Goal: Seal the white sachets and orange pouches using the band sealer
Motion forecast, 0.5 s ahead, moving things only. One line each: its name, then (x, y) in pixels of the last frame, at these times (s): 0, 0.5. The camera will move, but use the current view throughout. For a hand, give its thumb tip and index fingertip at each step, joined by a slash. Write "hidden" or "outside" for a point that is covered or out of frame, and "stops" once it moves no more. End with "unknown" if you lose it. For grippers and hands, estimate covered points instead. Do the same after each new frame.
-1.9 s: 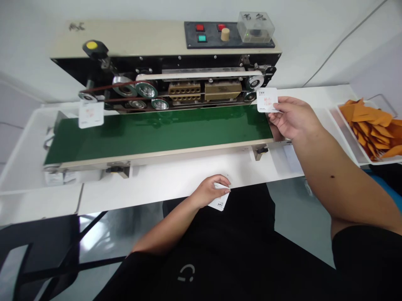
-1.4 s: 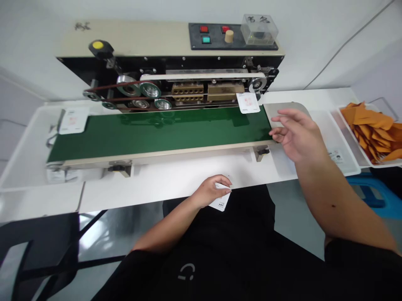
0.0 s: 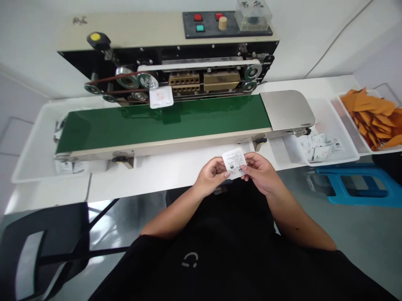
right hand: (239, 166)/(241, 162) (234, 173)/(232, 164)

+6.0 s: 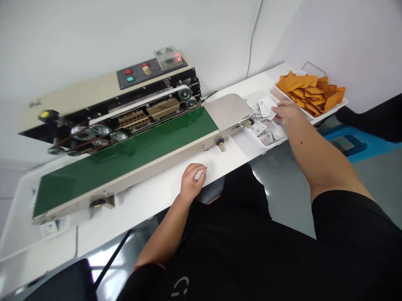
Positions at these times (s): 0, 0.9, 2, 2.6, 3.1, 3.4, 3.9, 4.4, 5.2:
stack of white sachets: (267, 107) (215, 162) (194, 172) (191, 170) (195, 165) (193, 170) stops
white sachet: hidden hidden hidden hidden hidden (210, 164) (219, 166) (208, 111) (222, 113)
left hand: (204, 171)/(207, 169) (198, 160)/(205, 148) (193, 174)/(189, 169) (182, 169)/(188, 166) (189, 167)/(188, 163) (191, 169)/(191, 164) (193, 169)/(195, 163) (191, 171)/(194, 165) (192, 172)/(195, 167)
right hand: (275, 105)/(279, 107) (222, 162)/(228, 160) (195, 177)/(199, 167) (197, 174)/(194, 164) (203, 159)/(208, 161) (213, 163)/(220, 160) (221, 163)/(224, 163) (215, 114)/(214, 111) (229, 120)/(238, 109)

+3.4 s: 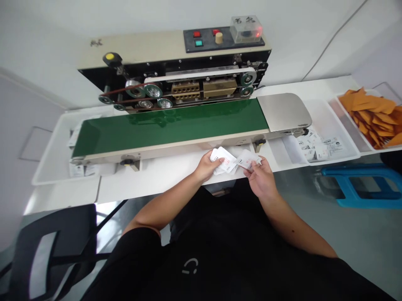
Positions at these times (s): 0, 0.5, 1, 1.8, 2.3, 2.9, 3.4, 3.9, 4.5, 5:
white sachet: (249, 161) (266, 167) (278, 103) (303, 111) (286, 98) (258, 90) (233, 95) stops
white sachet: hidden hidden hidden hidden hidden hidden hidden hidden (249, 152) (271, 89)
right hand: (251, 161)/(256, 159) (267, 165)/(266, 164) (277, 109)/(278, 104) (295, 121)/(310, 112) (289, 104)/(296, 91) (258, 96)/(263, 93) (271, 126)/(271, 126) (228, 166)/(231, 155) (252, 154)/(256, 152) (274, 98)/(278, 91)

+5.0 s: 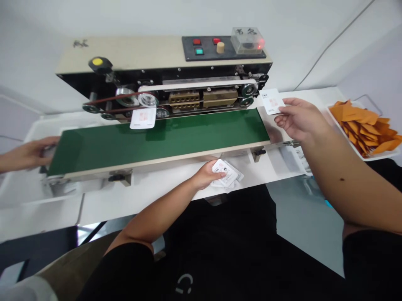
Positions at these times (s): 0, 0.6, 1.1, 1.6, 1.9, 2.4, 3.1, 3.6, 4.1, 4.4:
white sachet: (272, 101) (264, 103) (244, 106) (220, 110) (220, 110) (220, 110) (220, 110) (220, 110) (220, 110) hidden
white sachet: hidden hidden hidden hidden hidden (232, 164) (250, 180) (268, 150) (268, 104) (257, 102)
right hand: (275, 110)/(279, 103) (269, 111)/(272, 105) (258, 110)/(261, 105) (233, 181)/(233, 169) (228, 178)/(229, 168) (235, 171)/(241, 167) (264, 172)/(255, 175) (273, 150)/(273, 144) (271, 110)/(278, 105) (259, 106)/(266, 102)

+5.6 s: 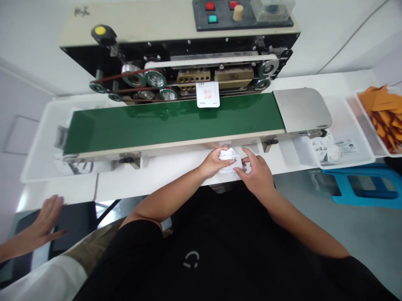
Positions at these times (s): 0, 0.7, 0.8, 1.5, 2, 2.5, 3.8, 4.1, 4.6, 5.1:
white sachet: hidden hidden hidden (247, 157) (296, 142) (306, 85) (109, 92) stops
white sachet: hidden hidden hidden hidden hidden hidden hidden hidden (260, 159) (301, 95)
right hand: (236, 168)/(240, 150) (247, 155)/(248, 156) (249, 154)/(250, 155) (256, 153)/(256, 155) (290, 147)/(288, 148) (297, 97)/(302, 94) (241, 167)/(242, 160) (243, 162)/(247, 163) (263, 162)/(267, 164) (296, 110)/(303, 115)

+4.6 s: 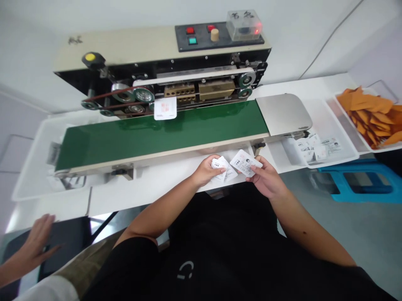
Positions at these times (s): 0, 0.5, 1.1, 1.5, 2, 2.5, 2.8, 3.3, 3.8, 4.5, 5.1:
white sachet: (246, 163) (274, 104) (252, 90) (234, 97) (234, 97) (234, 97) (234, 97) (234, 97) (234, 97) (234, 97) hidden
white sachet: hidden hidden hidden hidden hidden hidden (233, 169) (242, 182) (277, 99) (246, 96) (213, 100)
left hand: (227, 171)/(221, 162) (226, 169)/(220, 162) (225, 169)/(220, 162) (225, 169)/(220, 162) (226, 169)/(221, 162) (226, 169)/(221, 162) (225, 169)/(219, 164) (227, 174)/(226, 167) (227, 172)/(225, 165) (226, 172)/(225, 166) (220, 160)/(223, 160)
right hand: (250, 166)/(256, 167) (274, 116)/(281, 120) (260, 97)/(260, 105) (248, 133)/(252, 127) (231, 174)/(229, 163) (229, 171)/(232, 170) (238, 161)/(229, 168) (245, 183)/(242, 183) (281, 107)/(282, 100) (257, 97)/(258, 95) (232, 177)/(233, 175)

